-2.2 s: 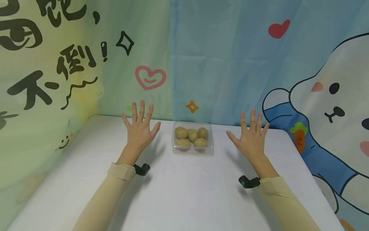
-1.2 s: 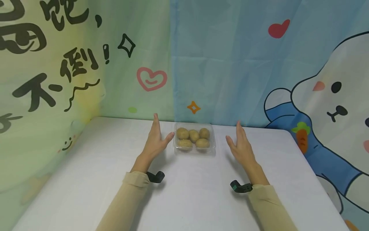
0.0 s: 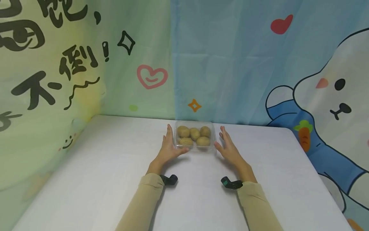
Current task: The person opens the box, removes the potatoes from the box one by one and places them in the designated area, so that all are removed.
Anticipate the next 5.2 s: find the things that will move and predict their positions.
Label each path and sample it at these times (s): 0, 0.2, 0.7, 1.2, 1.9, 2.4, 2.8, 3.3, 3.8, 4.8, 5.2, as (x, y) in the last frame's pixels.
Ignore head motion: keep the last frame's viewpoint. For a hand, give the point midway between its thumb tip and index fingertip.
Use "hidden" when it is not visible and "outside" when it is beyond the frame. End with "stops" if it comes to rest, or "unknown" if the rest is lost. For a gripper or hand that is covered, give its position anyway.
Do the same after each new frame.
right hand: (222, 133) (221, 133) (219, 135) (215, 138) (215, 139) (215, 139) (216, 139) (216, 139) (216, 139) (213, 139) (213, 140)

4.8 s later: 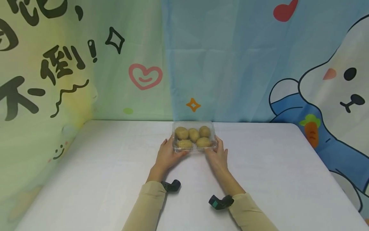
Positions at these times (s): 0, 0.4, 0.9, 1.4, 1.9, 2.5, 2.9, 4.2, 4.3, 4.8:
right hand: (214, 140) (214, 140) (215, 141) (214, 139) (212, 138) (210, 139) (211, 139) (218, 123) stops

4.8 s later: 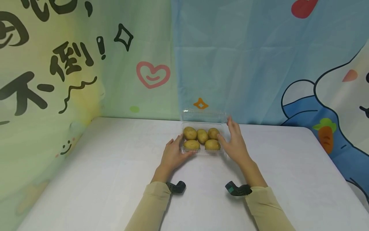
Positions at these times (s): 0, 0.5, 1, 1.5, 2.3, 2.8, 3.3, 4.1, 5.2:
right hand: (227, 125) (228, 126) (221, 129) (217, 139) (214, 145) (211, 143) stops

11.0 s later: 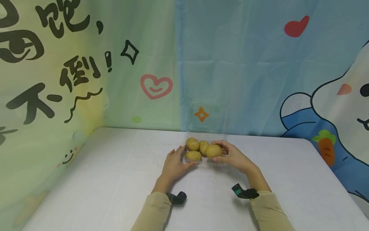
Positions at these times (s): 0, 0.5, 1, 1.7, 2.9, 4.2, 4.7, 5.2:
yellow potato: (214, 151) (215, 150) (215, 151) (219, 149) (233, 146) (242, 147) stops
right hand: (215, 150) (216, 149) (217, 149) (221, 147) (235, 143) (246, 145) stops

